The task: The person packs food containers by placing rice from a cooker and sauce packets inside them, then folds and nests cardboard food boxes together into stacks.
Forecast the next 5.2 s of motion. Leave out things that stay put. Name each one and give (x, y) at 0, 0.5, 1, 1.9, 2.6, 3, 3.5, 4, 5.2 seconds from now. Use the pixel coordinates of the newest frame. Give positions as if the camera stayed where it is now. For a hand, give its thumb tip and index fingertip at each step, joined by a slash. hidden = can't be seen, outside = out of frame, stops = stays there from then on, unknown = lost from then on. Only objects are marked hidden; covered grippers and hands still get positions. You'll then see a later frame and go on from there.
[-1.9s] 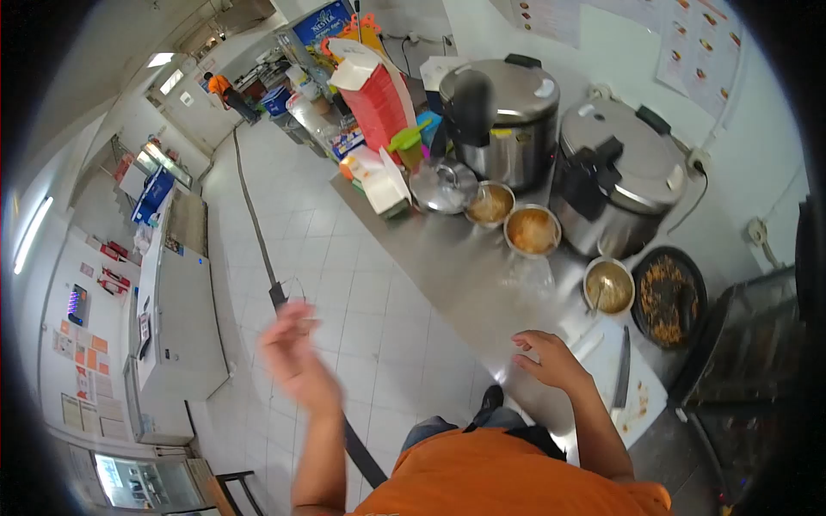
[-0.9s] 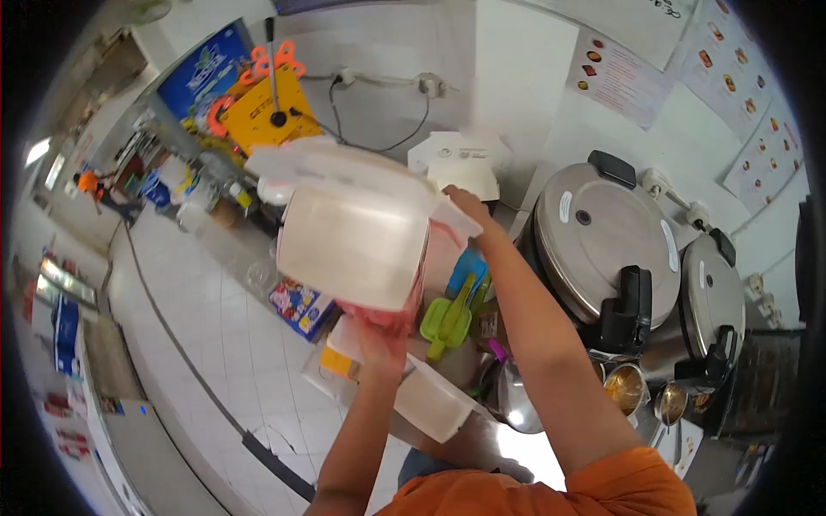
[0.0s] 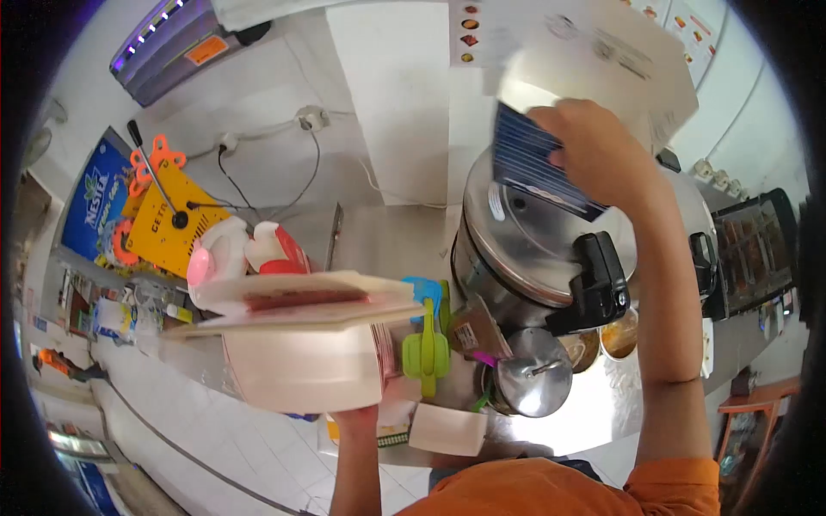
stack of red food boxes: (314, 351) (314, 350) (293, 297) (397, 150) (406, 159) stops
stack of navy food boxes: (574, 135) (585, 153) (585, 153) (585, 153) (623, 237) (622, 477) (578, 507) (338, 256) (668, 496)
navy cardboard food box: hidden hidden hidden hidden hidden hidden (698, 461) (624, 495) outside
left hand: (321, 366)/(341, 342) (309, 371)/(330, 341) (303, 360)/(320, 330) (362, 186)/(381, 177) (621, 366)/(627, 256) (620, 514)/(650, 483) outside/(562, 498) (342, 291)/(290, 253) outside/(659, 512)
right hand: (558, 150)/(539, 118) (371, 401)/(360, 380) (351, 299)/(347, 299) (424, 164)/(427, 149) (663, 420)/(678, 360) (644, 489)/(630, 483) (722, 476)/(727, 461) (642, 512)/(648, 499) outside

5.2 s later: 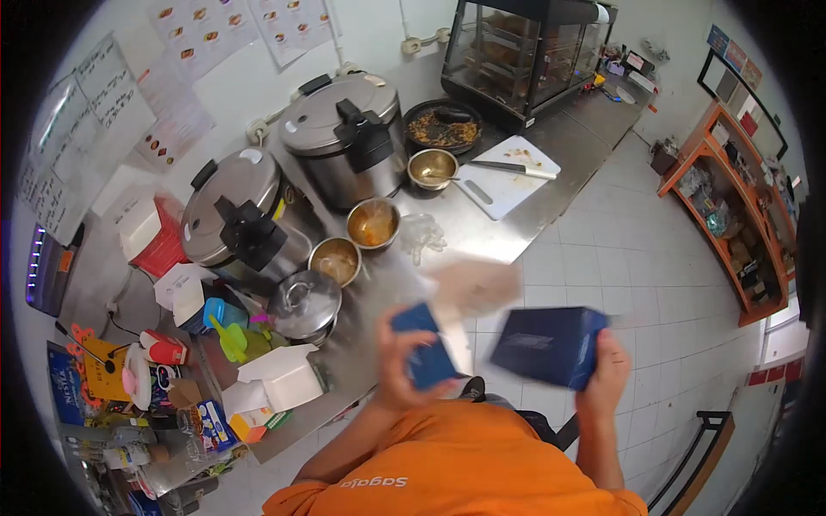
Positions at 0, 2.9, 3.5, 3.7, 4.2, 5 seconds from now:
navy cardboard food box: (549, 346) (469, 228) (469, 228) (469, 228) (474, 231) (606, 167)
navy cardboard food box: (436, 338) (412, 264) (412, 264) (412, 264) (420, 269) (514, 207)
wrapped white rice portion: hidden hidden (471, 265) (465, 259) (465, 259) (589, 181)
wrapped white rice portion: hidden hidden (472, 239) (419, 267) (406, 281) (515, 228)

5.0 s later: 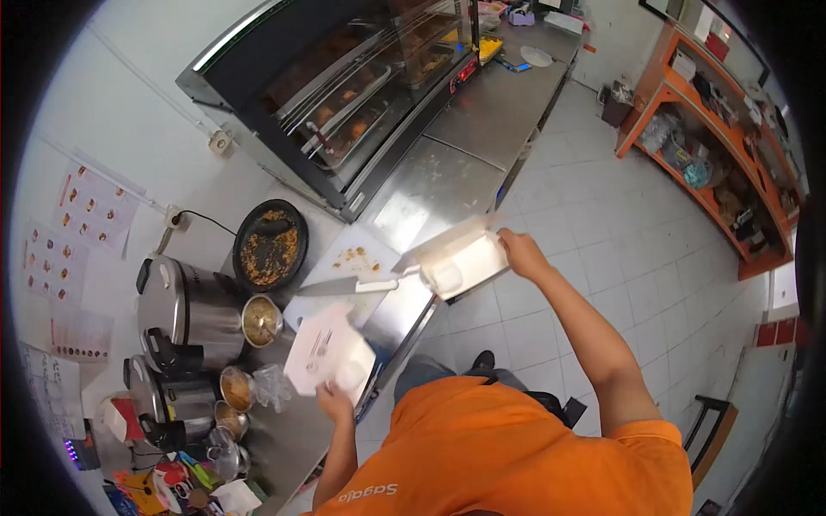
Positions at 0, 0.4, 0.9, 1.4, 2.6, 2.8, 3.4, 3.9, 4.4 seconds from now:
navy cardboard food box: (462, 263) (464, 174) (424, 148) (419, 143) (419, 143) (419, 143) (419, 143) hidden hidden
navy cardboard food box: (336, 361) (390, 234) (389, 197) (386, 181) (386, 181) (386, 181) hidden hidden hidden
wrapped white rice portion: (447, 277) (452, 189) (415, 165) (411, 163) (411, 163) hidden hidden hidden hidden
wrapped white rice portion: (348, 377) (385, 249) (381, 204) (380, 206) (380, 206) hidden hidden hidden hidden
left hand: (330, 382)/(329, 382) (369, 252)/(363, 252) (363, 210)/(361, 212) (399, 193)/(389, 196) (512, 64)/(510, 63) (529, 49)/(527, 49) (536, 37)/(534, 37) (530, 12)/(518, 15) (537, 25)/(534, 25)
right hand: (501, 240)/(501, 239) (491, 154)/(492, 154) (438, 132)/(439, 130) (475, 115)/(468, 110) (537, 10)/(536, 11) (513, 1)/(513, 2) (476, 14)/(475, 15) (524, 8)/(523, 10) (550, 7)/(552, 5)

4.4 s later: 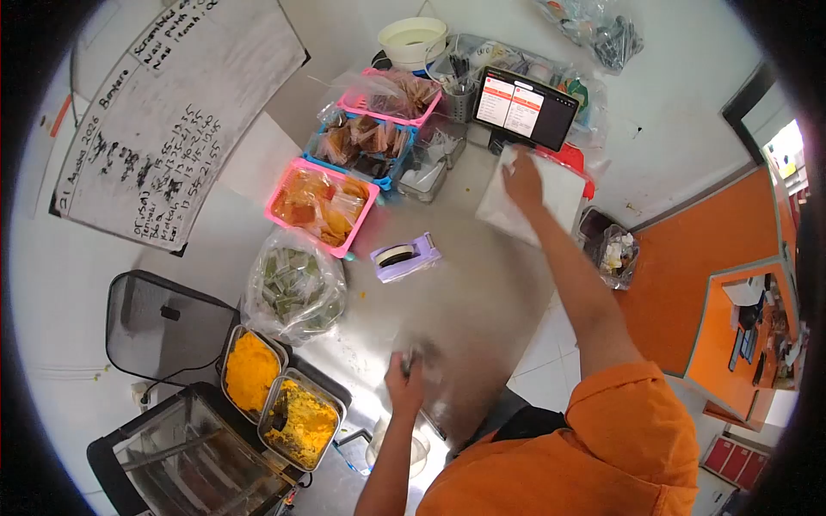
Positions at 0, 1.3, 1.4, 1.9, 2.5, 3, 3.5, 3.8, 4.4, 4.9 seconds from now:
green sauce packet: (410, 361) (442, 315) (442, 315) (442, 315) (441, 315) (441, 316) (441, 310) (425, 352) (396, 411) (403, 400)
left hand: (418, 361)/(413, 356) (445, 309)/(437, 304) (445, 308)/(437, 303) (445, 309)/(437, 301) (446, 308)/(436, 303) (445, 309)/(436, 303) (447, 308)/(437, 303) (446, 346)/(442, 348) (409, 411)/(411, 416) (423, 401)/(412, 392)
right hand: (502, 169)/(510, 152) (493, 147)/(493, 126) (491, 159)/(493, 141) (504, 199)/(506, 184) (508, 153)/(518, 133) (512, 144)/(527, 117) (472, 277)/(471, 256) (454, 352)/(447, 337) (438, 388)/(442, 390) (437, 387)/(443, 375)

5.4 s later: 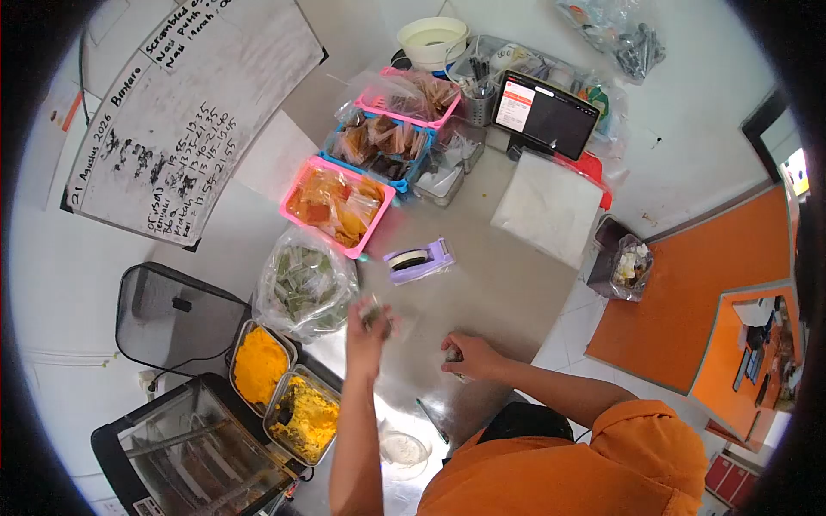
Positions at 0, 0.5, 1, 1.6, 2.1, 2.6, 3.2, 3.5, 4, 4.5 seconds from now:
green sauce packet: (373, 316) (371, 201) stops
green sauce packet: (454, 360) (437, 352) (435, 363) (412, 414) (408, 404) (405, 397) (366, 411) (362, 448) (352, 448) (354, 451)
left hand: (380, 314)/(366, 299) (428, 352)/(414, 327) (413, 408)/(396, 395) (419, 420)/(404, 400) (397, 409)/(397, 407) (398, 404)/(403, 402) (366, 412)/(362, 407) (365, 447)/(363, 442) (354, 449)/(356, 448) (356, 451)/(358, 447)
right hand: (443, 368)/(447, 352) (429, 351)/(436, 345) (427, 361)/(436, 357) (411, 416)/(416, 406) (396, 401)/(404, 392) (407, 417)/(408, 393) (383, 204)/(384, 196) (411, 119)/(414, 115) (424, 126)/(424, 109) (403, 113)/(403, 107)

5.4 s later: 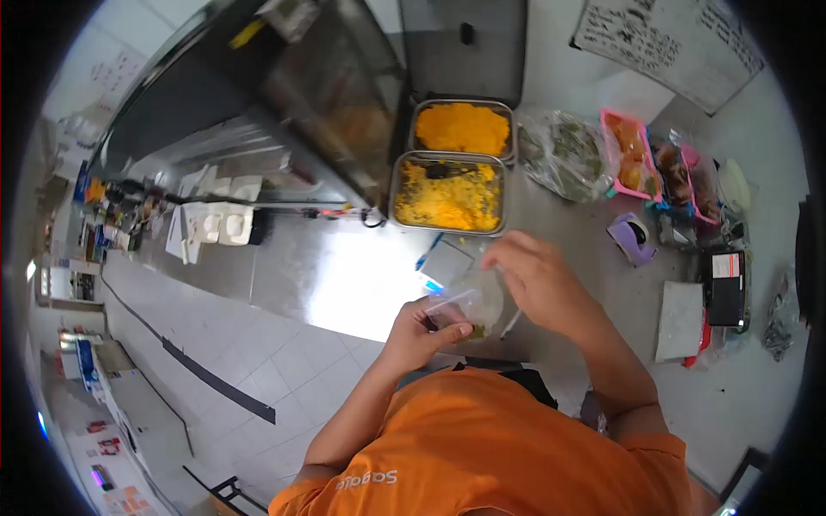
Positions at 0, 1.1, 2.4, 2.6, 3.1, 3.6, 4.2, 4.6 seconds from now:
green sauce packet: (462, 320) (202, 352) (192, 244) (192, 233) (165, 267) (134, 316) hidden hidden
green sauce packet: hidden (209, 327) (232, 238) (225, 237) (226, 238) (226, 238) hidden hidden
brown sauce packet: (483, 281) (200, 342) (190, 233) (192, 229) (166, 264) (135, 314) hidden hidden
left hand: (466, 330)/(462, 324) (192, 347)/(192, 347) (201, 233)/(199, 230) (202, 228)/(197, 219) (201, 253)/(201, 242) outside outside outside
right hand: (499, 273)/(492, 264) (196, 340)/(198, 336) (220, 236)/(223, 235) (215, 230)/(219, 222) (237, 336)/(243, 333) (279, 469)/(290, 469) outside (290, 515)/(290, 513)

